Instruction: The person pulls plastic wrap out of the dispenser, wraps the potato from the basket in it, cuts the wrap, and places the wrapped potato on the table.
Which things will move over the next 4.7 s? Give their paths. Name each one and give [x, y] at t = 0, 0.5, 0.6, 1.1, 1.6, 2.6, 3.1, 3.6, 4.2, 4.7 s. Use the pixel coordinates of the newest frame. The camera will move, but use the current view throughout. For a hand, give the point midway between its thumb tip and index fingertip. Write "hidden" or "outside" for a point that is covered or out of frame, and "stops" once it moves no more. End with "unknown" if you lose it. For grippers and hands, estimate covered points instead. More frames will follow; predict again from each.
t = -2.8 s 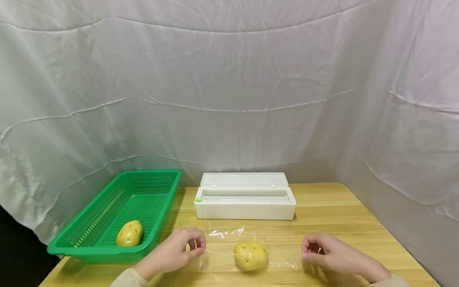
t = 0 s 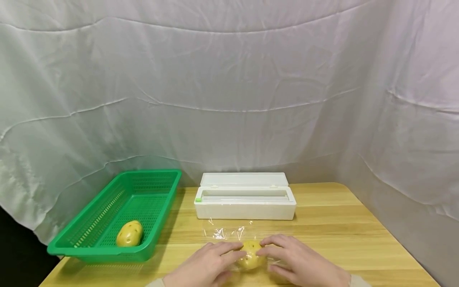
yellow potato: [251, 255] [249, 252] [249, 251] [247, 249] [249, 249] [249, 246] [248, 244] [248, 243] [249, 239] [248, 237]
clear plastic wrap sheet: [251, 246] [249, 244] [249, 244] [247, 241] [248, 240] [248, 238] [248, 235] [248, 234] [247, 230] [248, 229]
left hand: [241, 262] [239, 255] [239, 254] [238, 251] [240, 252] [242, 249] [242, 247] [243, 244] [241, 232] [242, 232]
right hand: [264, 262] [261, 255] [260, 254] [256, 248] [256, 248] [255, 243] [255, 239] [254, 236] [254, 230] [254, 228]

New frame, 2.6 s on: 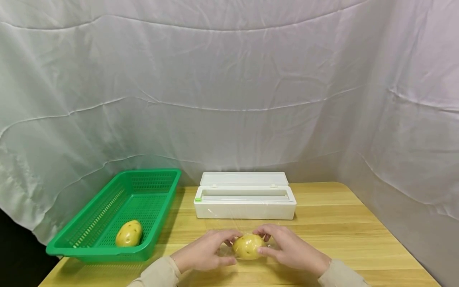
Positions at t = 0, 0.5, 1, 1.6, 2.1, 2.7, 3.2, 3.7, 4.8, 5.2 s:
yellow potato: [249, 246] [248, 244] [248, 243] [249, 238] [248, 237] [247, 233] [247, 230] stops
clear plastic wrap sheet: [248, 238] [248, 235] [248, 233] [248, 228] [249, 228] [248, 225] [247, 224] [248, 226] [252, 226] [252, 225]
left hand: [242, 249] [242, 247] [243, 244] [241, 232] [242, 232] [242, 228] [239, 228] [229, 227] [245, 226] [247, 229]
right hand: [255, 243] [255, 239] [254, 236] [254, 230] [254, 228] [251, 228] [252, 226] [256, 226] [273, 225] [275, 228]

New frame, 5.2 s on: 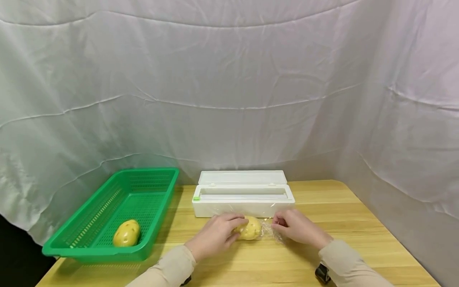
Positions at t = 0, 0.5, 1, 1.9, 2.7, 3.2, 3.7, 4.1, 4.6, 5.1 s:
clear plastic wrap sheet: [250, 226] [250, 227] [246, 226] [216, 231] stops
left hand: [245, 228] [245, 228] [244, 228] [202, 196] stops
right hand: [274, 227] [271, 215] [254, 224] [233, 199] [208, 194] [200, 199] [200, 199] [202, 200] [203, 200] [206, 200]

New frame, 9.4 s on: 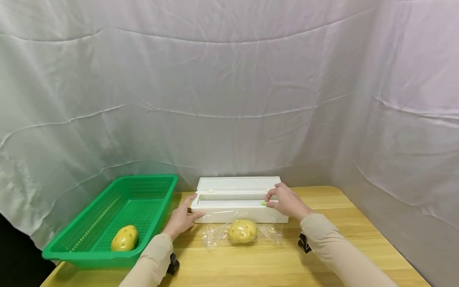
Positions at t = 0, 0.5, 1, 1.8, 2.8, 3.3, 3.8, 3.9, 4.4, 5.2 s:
green sliding cutter tab: [263, 203] [264, 203] [275, 203] [283, 203] stops
left hand: [201, 204] [201, 204] [201, 203] [201, 203] [201, 199] [197, 196] [224, 223] [227, 227] [229, 228] [229, 234]
right hand: [268, 205] [268, 205] [280, 204] [287, 204] [288, 204] [287, 200] [251, 224] [247, 227] stops

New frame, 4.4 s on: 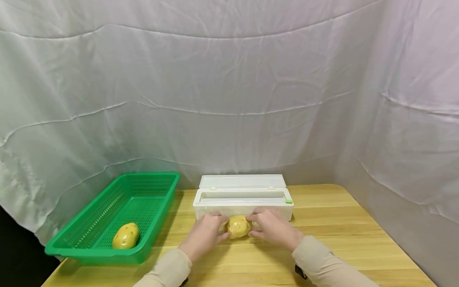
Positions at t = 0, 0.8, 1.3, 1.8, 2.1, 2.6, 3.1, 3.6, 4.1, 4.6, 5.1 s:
yellow potato: [238, 226] [238, 227] [238, 228] [238, 233] [239, 238] [239, 239] [241, 247] stops
clear plastic wrap sheet: [238, 226] [238, 227] [238, 228] [238, 233] [239, 238] [239, 239] [241, 245] [243, 248] [243, 247] [242, 250] [241, 247]
left hand: [231, 227] [231, 232] [232, 230] [233, 237] [233, 241] [233, 242] [233, 243] [234, 243] [236, 244] [233, 242] [230, 236]
right hand: [250, 226] [249, 226] [248, 228] [248, 234] [250, 239] [250, 240] [251, 246] [253, 244] [253, 244] [255, 243] [250, 231]

